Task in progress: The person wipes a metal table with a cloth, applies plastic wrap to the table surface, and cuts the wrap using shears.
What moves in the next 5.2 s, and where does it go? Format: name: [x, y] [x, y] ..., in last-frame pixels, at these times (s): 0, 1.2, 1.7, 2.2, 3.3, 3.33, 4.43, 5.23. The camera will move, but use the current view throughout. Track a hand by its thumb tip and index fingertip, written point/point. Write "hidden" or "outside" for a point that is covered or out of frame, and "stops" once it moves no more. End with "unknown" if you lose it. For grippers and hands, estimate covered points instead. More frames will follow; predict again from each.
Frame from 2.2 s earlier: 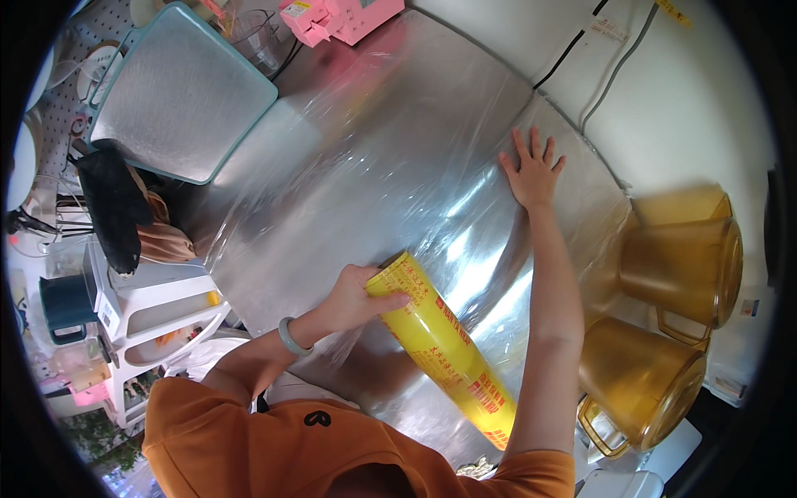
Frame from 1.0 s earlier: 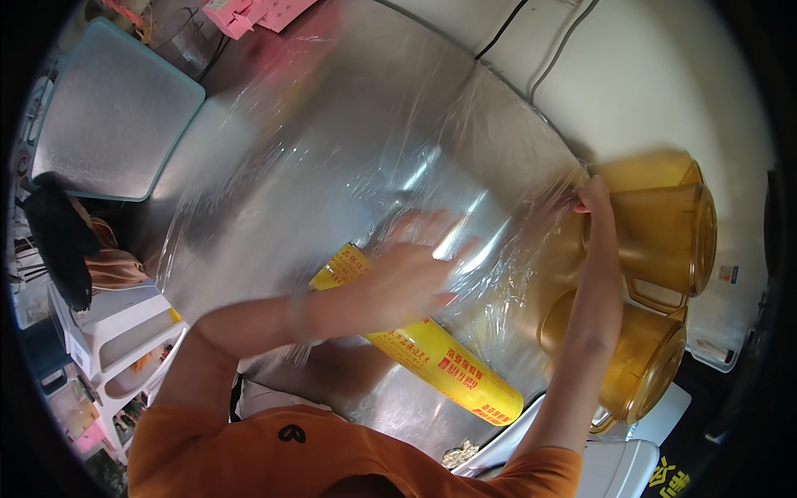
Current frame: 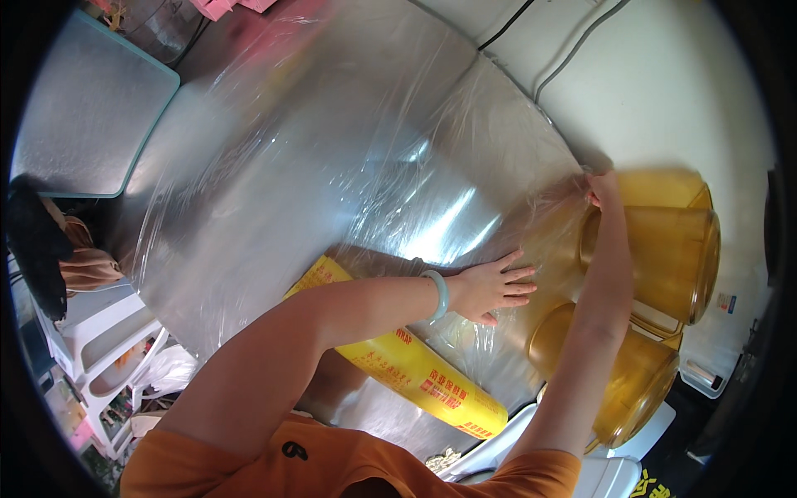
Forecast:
yellow plastic wrap roll: [398, 357] [398, 357] [398, 357] [398, 357] [409, 373] [408, 374] [363, 411] [344, 432]
clear plastic wrap sheet: [463, 205] [473, 242] stops
left hand: [495, 326]/[527, 301] [464, 177]/[473, 138] [480, 149]/[493, 114] [346, 220]/[351, 198] [319, 297]/[324, 291] [316, 301]/[322, 294] [266, 356]/[274, 349] [248, 379]/[254, 367]
right hand: [590, 174]/[589, 178] [500, 229]/[532, 211] [529, 219]/[561, 206] [504, 383]/[525, 375] [506, 409]/[497, 405] [504, 410]/[495, 406] [470, 430]/[455, 425] [440, 449]/[437, 439]

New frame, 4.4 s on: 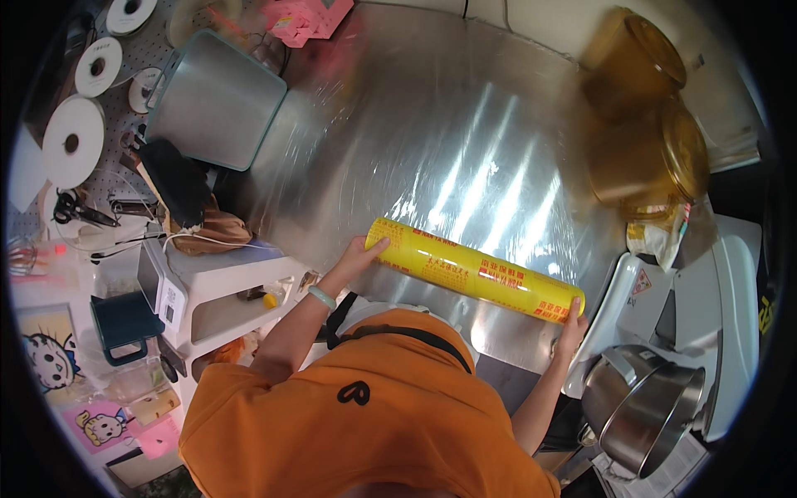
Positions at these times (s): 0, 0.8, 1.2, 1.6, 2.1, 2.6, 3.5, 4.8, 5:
yellow plastic wrap roll: [474, 271] [463, 306] [448, 334] [433, 350] [432, 343] [432, 332] [427, 337] [417, 330] [419, 327]
left hand: [387, 237]/[392, 240] [372, 268]/[375, 267] [367, 285]/[371, 286] [366, 308]/[366, 309] [372, 308]/[371, 309] [381, 298]/[374, 303] [378, 306]/[376, 306] [401, 297]/[396, 298] [406, 294]/[401, 294]
right hand: [579, 298]/[566, 304] [559, 331]/[553, 326] [543, 358]/[538, 354] [536, 365]/[530, 366] [517, 359]/[512, 364] [500, 299]/[511, 286] [534, 180]/[559, 162] [412, 307]/[405, 278] [393, 306]/[372, 283]

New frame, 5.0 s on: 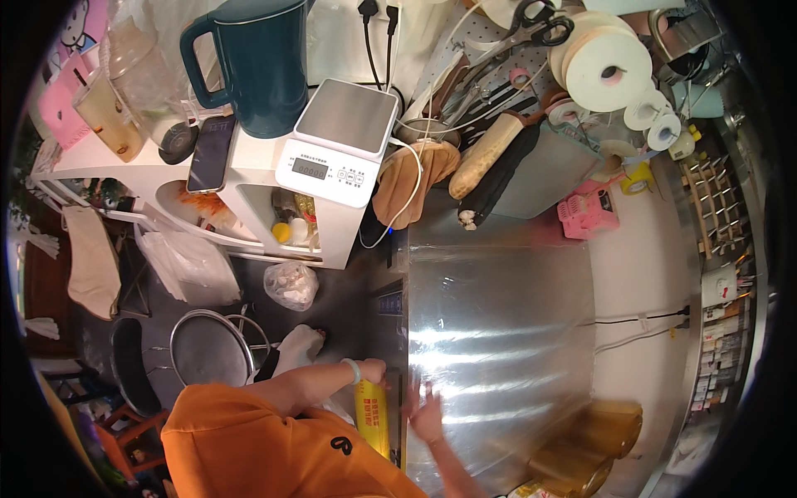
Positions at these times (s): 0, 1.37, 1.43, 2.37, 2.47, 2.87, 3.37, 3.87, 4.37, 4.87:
yellow plastic wrap roll: [372, 417] [373, 427] [372, 427] [367, 421] [367, 421] [369, 421] [370, 422] [368, 418] [370, 414] [352, 403]
black-handled shears: [526, 34] [548, 357] [546, 368] [379, 497] [380, 492] [379, 477] [377, 482] [379, 464] [376, 443] [378, 387]
left hand: [390, 390]/[378, 381] [387, 386]/[374, 375] [385, 383]/[375, 375] [384, 370]/[371, 364] [384, 371]/[371, 365] [388, 375]/[373, 367] [392, 377]/[379, 372] [392, 376]/[384, 371] [391, 378]/[382, 373] [376, 374]/[371, 363]

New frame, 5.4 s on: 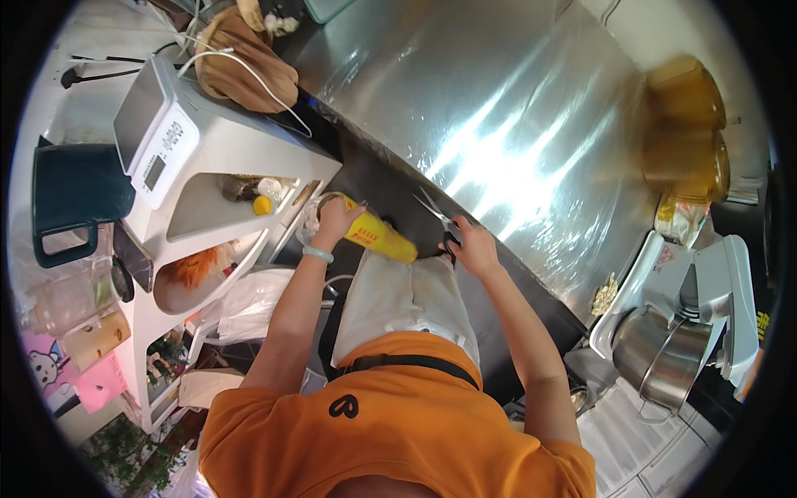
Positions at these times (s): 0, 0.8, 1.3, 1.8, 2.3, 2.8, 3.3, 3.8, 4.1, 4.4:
yellow plastic wrap roll: [370, 232] [299, 245] [276, 265] [300, 237] [767, 222] [751, 260] hidden hidden [763, 249] [751, 239]
left hand: [365, 211]/[347, 213] [295, 252]/[281, 253] [274, 282]/[256, 281] [258, 311]/[218, 281] unknown

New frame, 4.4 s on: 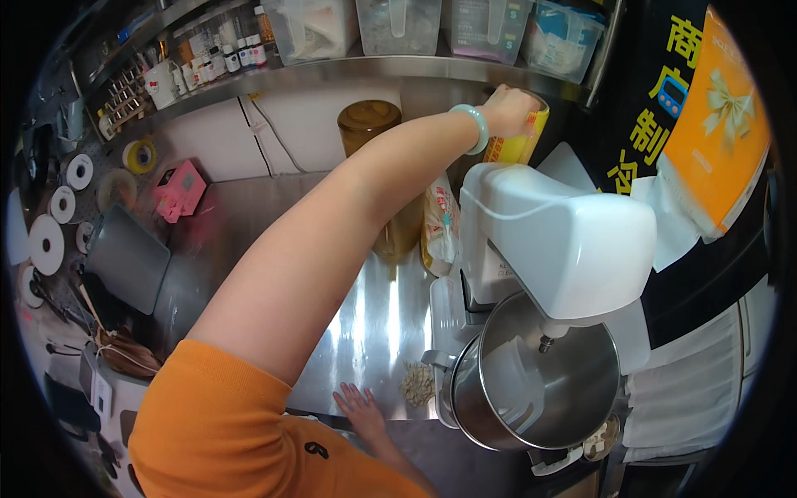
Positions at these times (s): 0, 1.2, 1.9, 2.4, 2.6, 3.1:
yellow plastic wrap roll: [516, 137] [411, 184] stops
left hand: [531, 134]/[529, 115] [246, 399]/[244, 372] [206, 378]/[200, 346] [250, 376]/[251, 354] [245, 386]/[247, 365] [313, 369]/[316, 344]
right hand: [353, 411]/[337, 392] [332, 408]/[331, 383] [281, 386]/[286, 362] [265, 394]/[269, 368] [279, 375]/[291, 354] [355, 468]/[384, 468]

